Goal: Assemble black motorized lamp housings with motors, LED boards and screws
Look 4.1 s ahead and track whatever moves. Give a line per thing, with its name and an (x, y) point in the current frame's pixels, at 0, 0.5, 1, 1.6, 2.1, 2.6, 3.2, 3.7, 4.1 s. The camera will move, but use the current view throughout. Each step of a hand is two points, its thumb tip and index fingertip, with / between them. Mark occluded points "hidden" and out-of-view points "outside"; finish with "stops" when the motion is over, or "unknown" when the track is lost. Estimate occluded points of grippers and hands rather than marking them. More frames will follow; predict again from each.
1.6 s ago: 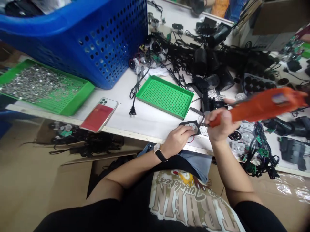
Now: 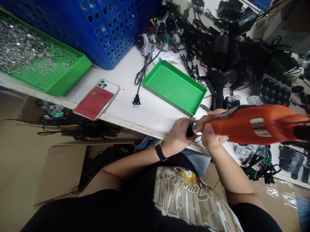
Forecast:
orange electric screwdriver: (249, 125) (275, 132) (273, 122) (291, 119) (286, 128) (286, 140) (267, 114) (272, 109) (289, 129)
motor and LED module with wired green board: (196, 128) (198, 129) (199, 130) (199, 131) (205, 129) (203, 130) (200, 133) (200, 131) (203, 132)
black rectangular holder jig: (193, 129) (196, 129) (196, 129) (199, 131) (205, 129) (204, 131) (198, 132) (199, 131) (202, 133)
left hand: (197, 134)/(197, 120) (185, 141)/(184, 121) (183, 152)/(180, 143) (191, 140)/(199, 123) (205, 131)/(207, 124) (202, 132)/(202, 129) (201, 132)/(201, 125) (201, 133)/(201, 125) (204, 134)/(206, 127)
right hand: (204, 124)/(208, 117) (230, 126)/(233, 119) (237, 118)/(235, 115) (246, 116)/(247, 112) (271, 125)/(267, 115) (274, 136)/(266, 123) (216, 120)/(209, 123) (238, 114)/(233, 108) (246, 123)/(242, 120)

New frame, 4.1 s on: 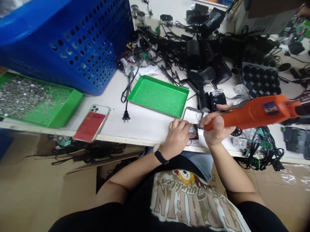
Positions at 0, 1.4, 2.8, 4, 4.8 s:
orange electric screwdriver: (252, 113) (238, 57) stops
motor and LED module with wired green board: (192, 131) (181, 137) (229, 148) (189, 130) (190, 130)
black lamp housing half: (217, 101) hidden (211, 114) (156, 122) (156, 122)
clear round lens disc: hidden hidden hidden (212, 126) (215, 134)
left hand: (194, 133)/(194, 126) (183, 141)/(180, 127) (206, 111)/(204, 106) (184, 131)/(188, 122) (229, 134)/(225, 134)
right hand: (217, 116)/(217, 113) (197, 144)/(223, 130) (229, 152)/(236, 143) (201, 133)/(192, 129) (226, 135)/(223, 132)

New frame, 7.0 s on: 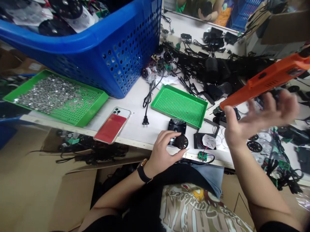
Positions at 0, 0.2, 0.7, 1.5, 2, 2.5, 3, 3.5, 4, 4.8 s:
orange electric screwdriver: (266, 81) (253, 82) (226, 82) (284, 130) (295, 137) (303, 137) (305, 140) (293, 137) (287, 138) (292, 122)
black perforated pattern disc: (182, 142) (184, 142) (182, 139) (207, 154) (213, 158) (210, 145) (212, 140) stops
left hand: (184, 149)/(182, 135) (187, 148)/(183, 135) (184, 144)/(182, 132) (207, 159)/(214, 148) (216, 165)/(218, 151) (214, 153)/(215, 140) (214, 146)/(216, 135) (213, 145)/(217, 136) (213, 145)/(217, 136) (214, 147)/(215, 132)
right hand: (221, 107)/(229, 95) (220, 90)/(227, 83) (204, 88)/(205, 86) (272, 122)/(259, 118) (284, 131)/(270, 125) (298, 130)/(293, 125) (290, 133)/(284, 126) (271, 132)/(271, 123) (260, 132)/(260, 130) (262, 116)/(273, 105)

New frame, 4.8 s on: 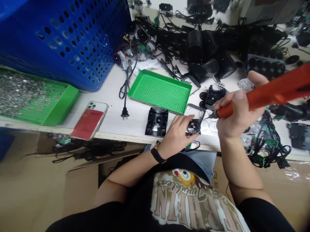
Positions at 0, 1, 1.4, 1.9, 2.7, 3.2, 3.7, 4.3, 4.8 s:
orange electric screwdriver: (269, 94) (266, 61) stops
motor and LED module with wired green board: (193, 128) (187, 137) (194, 142) (196, 137) (188, 131) (182, 128) stops
black lamp housing half: (156, 122) (156, 122) (157, 122) (163, 125) (182, 131) stops
black perforated pattern disc: (193, 126) (188, 134) (194, 139) (198, 132) (188, 124) (181, 121) stops
left hand: (196, 133)/(196, 117) (188, 146)/(187, 127) (157, 118)/(150, 112) (164, 125)/(164, 120) (171, 119)/(185, 114) (169, 117)/(186, 115) (167, 115)/(186, 120) stops
right hand: (234, 92)/(249, 76) (195, 145)/(192, 146) (204, 140)/(204, 142) (206, 140)/(209, 141) (199, 129)/(199, 132) (190, 126)/(191, 128) (187, 122)/(188, 125) stops

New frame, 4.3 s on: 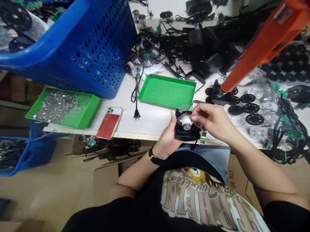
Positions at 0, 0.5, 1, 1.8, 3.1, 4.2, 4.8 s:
left hand: (173, 111)/(192, 114) (174, 111)/(191, 114) (180, 114)/(186, 117) (179, 112)/(187, 118) (182, 113)/(191, 115) (174, 109)/(188, 116) (170, 110)/(187, 114)
right hand: (194, 118)/(195, 119) (195, 117)/(194, 119) (196, 118)/(194, 121) (197, 117)/(193, 120) (196, 119)/(194, 122) (190, 117)/(189, 118) (196, 110)/(195, 110)

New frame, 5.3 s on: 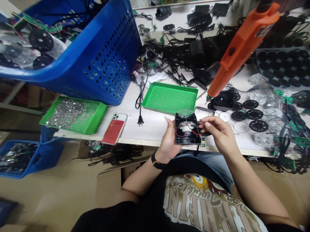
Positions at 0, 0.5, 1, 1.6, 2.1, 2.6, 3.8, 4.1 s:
motor and LED module with wired green board: (186, 128) (186, 129) (188, 134) (195, 127) (186, 128) stops
black perforated pattern disc: (186, 122) (185, 123) (188, 127) (194, 119) (186, 122) stops
left hand: (168, 117)/(187, 114) (167, 118)/(184, 112) (175, 122)/(181, 112) (169, 119)/(186, 114) (173, 117)/(192, 117) (173, 117)/(190, 119) (172, 118)/(190, 117) (174, 117)/(189, 121)
right hand: (204, 123)/(202, 121) (198, 130)/(198, 128) (196, 131)/(195, 134) (202, 123)/(206, 126) (192, 122)/(194, 125) stops

